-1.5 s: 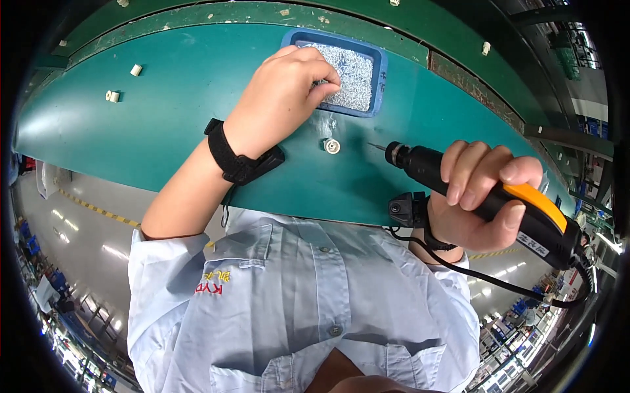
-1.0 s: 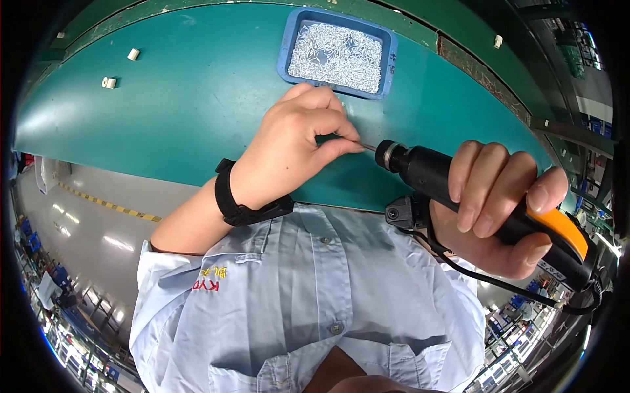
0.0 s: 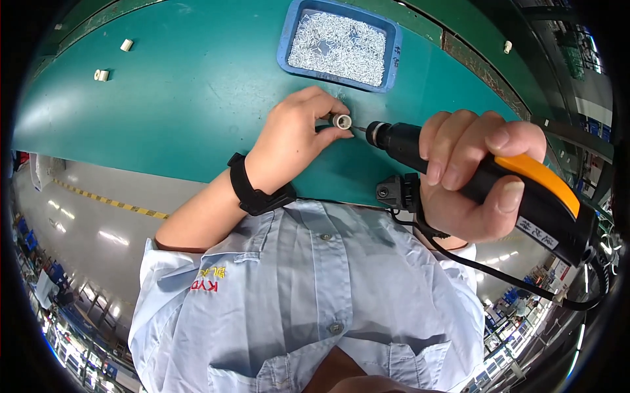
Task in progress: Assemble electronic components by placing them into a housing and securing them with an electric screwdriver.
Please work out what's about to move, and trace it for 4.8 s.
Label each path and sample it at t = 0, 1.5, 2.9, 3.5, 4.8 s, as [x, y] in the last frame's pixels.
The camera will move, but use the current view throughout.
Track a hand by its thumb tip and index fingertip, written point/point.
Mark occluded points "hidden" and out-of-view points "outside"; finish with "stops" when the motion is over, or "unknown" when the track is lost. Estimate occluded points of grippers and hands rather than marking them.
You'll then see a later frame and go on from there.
black and orange electric screwdriver: [487, 182] [523, 207] [520, 190] [517, 180] [487, 152]
white cylindrical housing: [342, 122] [459, 11] stops
left hand: [343, 134]/[344, 114] outside [334, 62]/[341, 49] [336, 44]/[337, 38] [344, 126]/[344, 106]
right hand: [518, 215]/[498, 136] [531, 225]/[531, 189] [540, 213]/[536, 168] [540, 217]/[537, 156] [492, 145]/[462, 84]

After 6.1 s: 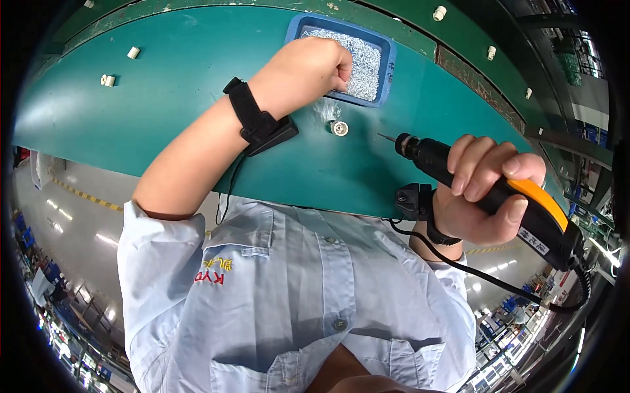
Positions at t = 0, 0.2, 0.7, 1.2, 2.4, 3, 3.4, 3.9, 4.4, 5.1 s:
black and orange electric screwdriver: [492, 194] [496, 193] [497, 191] [505, 164] [492, 202] [463, 171] [447, 157] [446, 151] [448, 154] [443, 150]
white cylindrical housing: [339, 128] [339, 128] [339, 128] [339, 128] hidden [336, 123] [336, 122] [337, 123] [336, 122] [328, 119]
left hand: [341, 79]/[342, 71] [343, 67]/[344, 62] [337, 57]/[339, 49] [320, 73]/[322, 64] [343, 143]/[353, 126] [332, 131]/[333, 118] [336, 130]/[330, 118] [336, 130]/[332, 119] [338, 131]/[332, 121] [331, 127]/[329, 116]
right hand: [523, 230]/[516, 166] [527, 229]/[521, 168] [527, 231]/[519, 162] [513, 143]/[516, 131] [524, 218]/[496, 152] [449, 166]/[444, 111] [423, 131]/[409, 98] [402, 119]/[395, 90] [399, 148]/[403, 99] [417, 166]/[412, 112]

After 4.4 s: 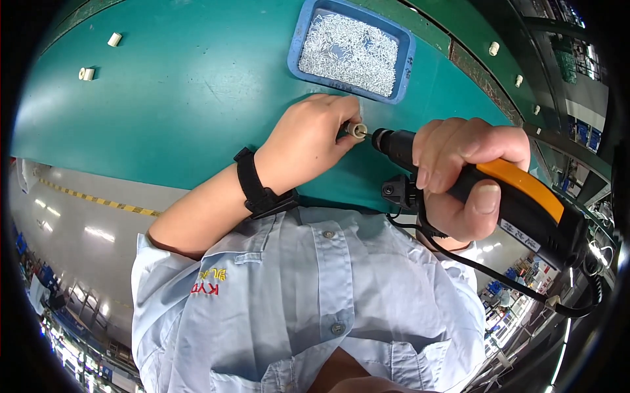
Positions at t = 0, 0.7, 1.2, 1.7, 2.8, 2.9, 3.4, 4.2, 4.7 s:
black and orange electric screwdriver: [484, 187] [481, 182] [476, 245] [505, 207] [505, 207] [505, 207] [505, 207] [505, 207] [488, 224]
white cylindrical housing: [358, 130] [354, 129] outside hidden outside stops
white cylindrical housing: outside outside outside outside [204, 48] stops
white cylindrical housing: outside outside outside [461, 10] [395, 70] [343, 113] [322, 123] [307, 140] [305, 139]
left hand: [355, 136]/[350, 125] [349, 132]/[349, 121] outside outside [213, 54]/[211, 44] [212, 54]/[210, 42] [211, 54]/[209, 37] [303, 175]/[314, 147] [316, 150]/[314, 133]
right hand: [471, 208]/[476, 148] [489, 233]/[479, 161] [482, 287]/[469, 280] [465, 12]/[476, 4] [404, 66]/[397, 42] [346, 122]/[328, 102] [320, 138]/[303, 116] [529, 254]/[554, 228] [477, 268]/[527, 222]

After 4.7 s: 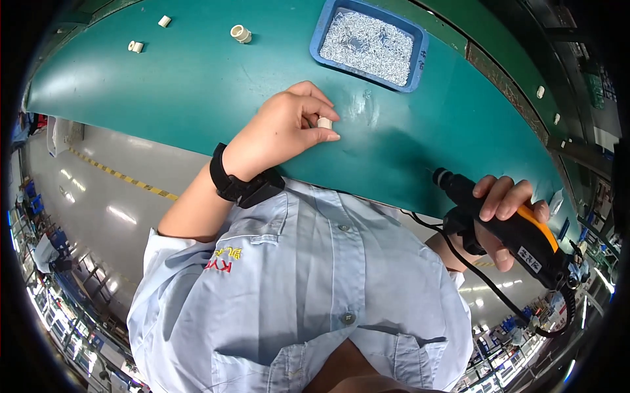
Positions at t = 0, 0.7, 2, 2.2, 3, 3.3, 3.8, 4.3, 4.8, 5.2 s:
black and orange electric screwdriver: [504, 221] [525, 140] [518, 289] [524, 259] [504, 161] [501, 160] [510, 175] [507, 178] [509, 187] [489, 218]
white cylindrical housing: [324, 124] [338, 106] stops
left hand: [334, 135]/[334, 120] [343, 123]/[347, 109] [361, 65]/[361, 59] [372, 53]/[373, 50] [380, 39]/[383, 31] [385, 35]/[388, 31] [371, 35]/[372, 31] [356, 45]/[362, 35] [340, 107]/[349, 92] [341, 140]/[343, 133]
right hand: [489, 271]/[546, 214] [565, 198]/[578, 103] [491, 338]/[482, 378] [508, 312]/[511, 315] [516, 186]/[520, 146] [503, 178]/[511, 141] [513, 216]/[529, 149] [499, 215]/[513, 150] [537, 241]/[547, 157] [518, 305]/[541, 223]

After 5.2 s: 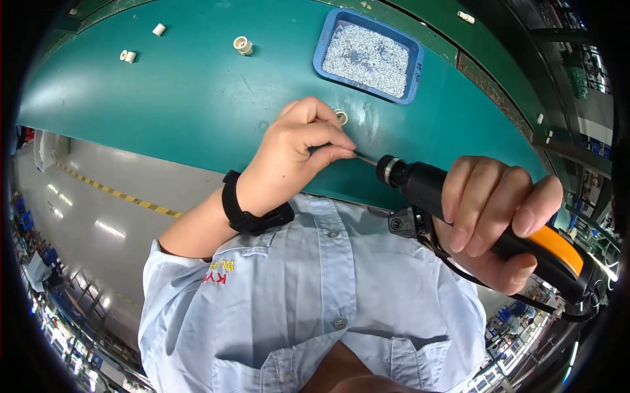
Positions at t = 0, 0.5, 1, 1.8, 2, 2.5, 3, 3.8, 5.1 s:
black and orange electric screwdriver: [490, 221] [487, 219] [479, 165] [437, 109] [432, 106] [424, 106] [520, 187] [523, 223] [511, 218]
white cylindrical housing: [340, 117] [340, 117] [341, 117] [343, 118] [343, 120] [341, 116] [386, 123] [379, 125] [379, 125]
left hand: [345, 152]/[347, 146] [346, 164]/[351, 153] [342, 129]/[346, 110] [345, 128]/[347, 113] [345, 128]/[348, 114] [343, 125]/[348, 112] [380, 134]/[390, 119] [365, 79]/[364, 73] [382, 164]/[378, 150]
right hand: [519, 286]/[533, 225] [515, 288]/[532, 225] [514, 210]/[492, 129] [440, 100]/[422, 65] [439, 103]/[419, 67] [401, 91]/[398, 68] [543, 178]/[536, 155] [524, 224]/[530, 189] [532, 261]/[537, 219]

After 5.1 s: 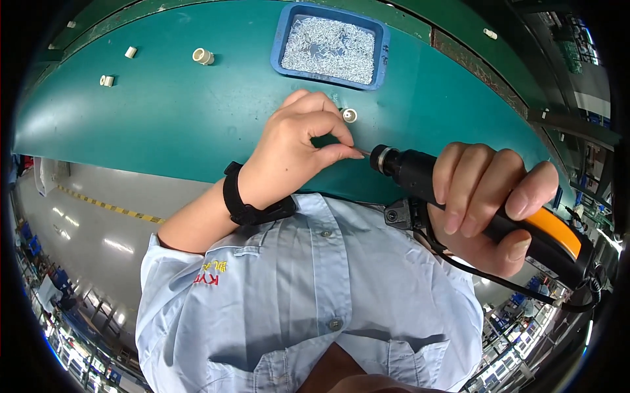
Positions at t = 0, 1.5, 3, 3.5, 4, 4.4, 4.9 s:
black and orange electric screwdriver: [487, 206] [478, 130] [515, 68] [519, 64] [516, 60] [526, 88] [546, 209]
white cylindrical housing: [348, 115] [346, 116] [316, 99] [322, 102] [322, 102] [322, 102] hidden
left hand: [352, 156]/[345, 142] [346, 120]/[350, 106] [305, 108]/[310, 93] [301, 63]/[309, 51] [310, 42]/[311, 35] [310, 54]/[314, 52] [346, 133]/[354, 124]
right hand: [519, 259]/[522, 207] [484, 147]/[461, 97] [498, 42]/[500, 42] [507, 43]/[502, 40] [507, 42]/[496, 40] [522, 67]/[514, 46] [530, 235]/[528, 187]

